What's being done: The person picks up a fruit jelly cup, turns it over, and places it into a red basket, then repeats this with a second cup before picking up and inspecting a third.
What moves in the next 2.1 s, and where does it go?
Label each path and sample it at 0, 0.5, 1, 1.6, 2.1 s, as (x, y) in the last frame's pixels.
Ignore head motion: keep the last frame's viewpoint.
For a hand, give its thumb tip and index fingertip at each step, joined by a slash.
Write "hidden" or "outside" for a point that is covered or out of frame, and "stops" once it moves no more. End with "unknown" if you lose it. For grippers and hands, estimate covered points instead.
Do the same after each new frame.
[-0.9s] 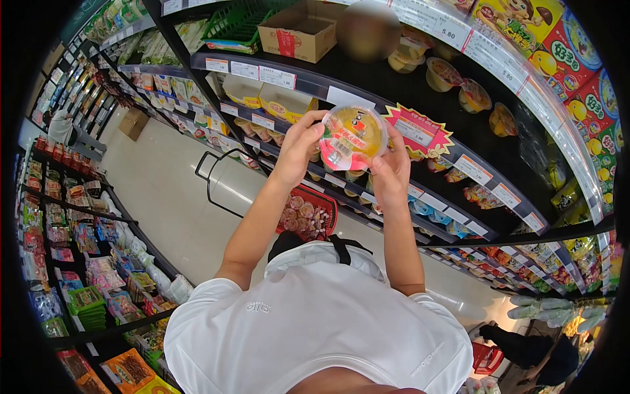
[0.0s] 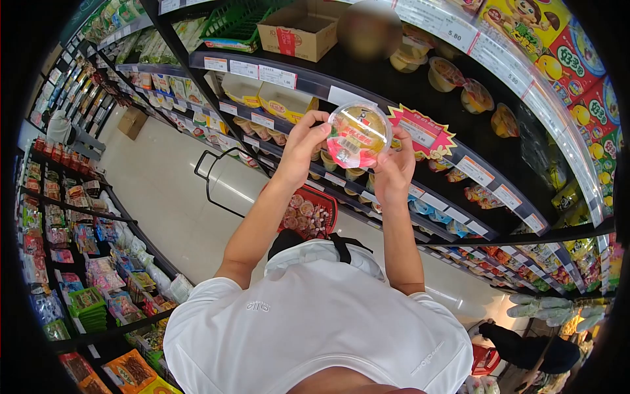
yellow fruit jelly cup with pink label: (358, 137) (358, 136) (356, 139) (349, 142) (311, 160)
left hand: (326, 124)/(333, 120) (325, 126)/(320, 126) (325, 131)/(314, 128) (318, 138)/(312, 125) (298, 165)/(291, 144)
right hand: (378, 153)/(392, 125) (378, 151)/(388, 129) (383, 142)/(381, 123) (375, 149)/(378, 126) (326, 168)/(332, 137)

